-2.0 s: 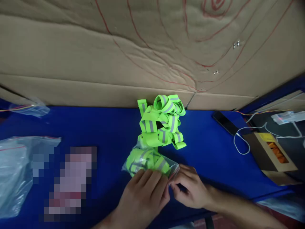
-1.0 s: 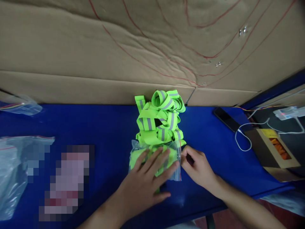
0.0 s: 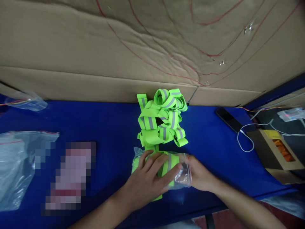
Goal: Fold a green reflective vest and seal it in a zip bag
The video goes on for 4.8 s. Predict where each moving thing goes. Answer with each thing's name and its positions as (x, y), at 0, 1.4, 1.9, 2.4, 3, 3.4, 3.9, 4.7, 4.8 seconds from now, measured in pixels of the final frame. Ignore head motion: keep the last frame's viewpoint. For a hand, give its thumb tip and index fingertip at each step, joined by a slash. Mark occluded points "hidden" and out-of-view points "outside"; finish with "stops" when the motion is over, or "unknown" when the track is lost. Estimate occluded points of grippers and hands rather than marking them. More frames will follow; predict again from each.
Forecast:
clear plastic zip bag: (163, 169) hidden hidden outside stops
green reflective strap vest with black buckle: (160, 167) (183, 141) (181, 149) (181, 147) (185, 165) (172, 176) (185, 162) (186, 179) (186, 182)
right hand: (170, 184)/(170, 173) (192, 138)/(199, 121) (178, 152)/(176, 133) (190, 140)/(192, 126) (205, 148)/(207, 148) (220, 136)/(220, 134) (233, 140)/(245, 128) (181, 174)/(185, 165) (184, 164)/(186, 163)

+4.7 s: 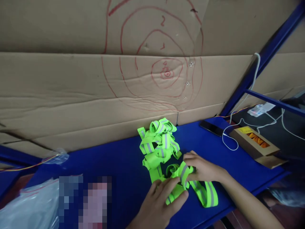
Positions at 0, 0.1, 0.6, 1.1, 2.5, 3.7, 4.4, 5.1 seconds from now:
green reflective strap vest with black buckle: (187, 183) (187, 186) (183, 179) (186, 195) (190, 195) (193, 199) (194, 203) (192, 198)
left hand: (173, 200)/(184, 193) (181, 214)/(183, 191) (168, 200)/(172, 183) (163, 184)/(163, 179) (169, 179)/(165, 170) (178, 186)/(176, 177) (176, 188)/(176, 183) (169, 175)/(167, 179)
right hand: (182, 180)/(185, 173) (182, 171)/(184, 170) (195, 157)/(187, 160) (190, 198)/(179, 181) (184, 179)/(176, 165) (187, 172)/(197, 176) (186, 183)/(197, 186) (192, 151)/(191, 148)

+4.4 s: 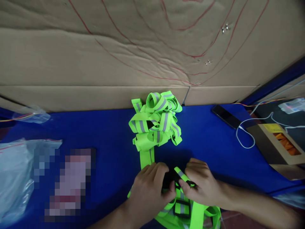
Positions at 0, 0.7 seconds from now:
left hand: (167, 179)/(168, 176) (161, 167)/(158, 169)
right hand: (180, 178)/(194, 185) (197, 141)/(196, 137)

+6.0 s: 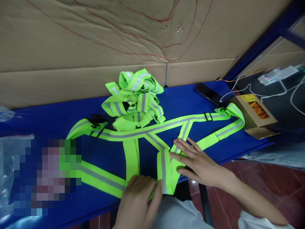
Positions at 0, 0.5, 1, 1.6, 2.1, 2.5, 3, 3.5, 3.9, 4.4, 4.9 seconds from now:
green reflective strap vest with black buckle: (160, 153) (161, 155) (160, 155) (163, 156) (164, 154) (166, 152) (163, 153) (160, 157) (164, 156) (160, 158) (166, 181)
left hand: (157, 183)/(155, 195) (156, 183)/(158, 171) (175, 189)/(173, 173) (140, 176)/(131, 162) (99, 156)/(99, 144) (86, 136)/(101, 125) (78, 115)/(91, 114) (70, 112)/(64, 97) (101, 123)/(106, 115) (66, 126)/(60, 108) (98, 136)/(89, 119)
right hand: (180, 170)/(169, 155) (190, 160)/(179, 146) (193, 152)/(184, 139) (179, 155)/(171, 142) (193, 138)/(188, 129) (217, 118)/(212, 107) (225, 112)/(222, 103) (224, 109)/(227, 106) (216, 114)/(211, 110) (227, 111)/(225, 101) (206, 122)/(199, 108)

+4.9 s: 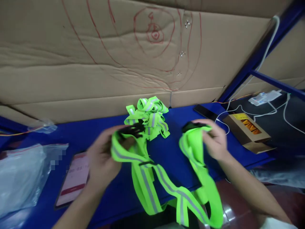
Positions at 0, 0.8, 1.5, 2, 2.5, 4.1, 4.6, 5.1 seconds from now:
green reflective strap vest with black buckle: (171, 181) (162, 172) (158, 171) (152, 185) (159, 167) (172, 165) (180, 180) (171, 172)
left hand: (127, 139)/(122, 129) (154, 151)/(156, 144) (144, 150)/(147, 140) (127, 164)/(127, 148) (155, 177)/(171, 153) (166, 164)/(169, 147) unknown
right hand: (200, 132)/(195, 122) (167, 145)/(161, 141) (168, 156)/(161, 129) (154, 156)/(156, 157) (136, 126)/(148, 139) (214, 134)/(218, 139) (217, 130)/(216, 133) (223, 129)/(222, 131)

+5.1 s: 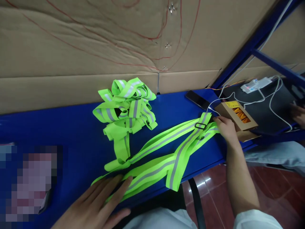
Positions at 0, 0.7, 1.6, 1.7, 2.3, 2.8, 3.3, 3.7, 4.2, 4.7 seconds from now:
green reflective strap vest with black buckle: (160, 162) (156, 161) (159, 159) (159, 156) (161, 148) (154, 149) (146, 152) (141, 152) (163, 142) (159, 141)
right hand: (214, 119)/(213, 121) (214, 119)/(213, 122) (218, 128)/(217, 130) (220, 130)/(218, 131) (220, 126)/(220, 123) (210, 126)/(209, 124) (203, 128)/(200, 126) (192, 133)/(197, 129) (213, 125)/(217, 123) (207, 125)/(204, 119)

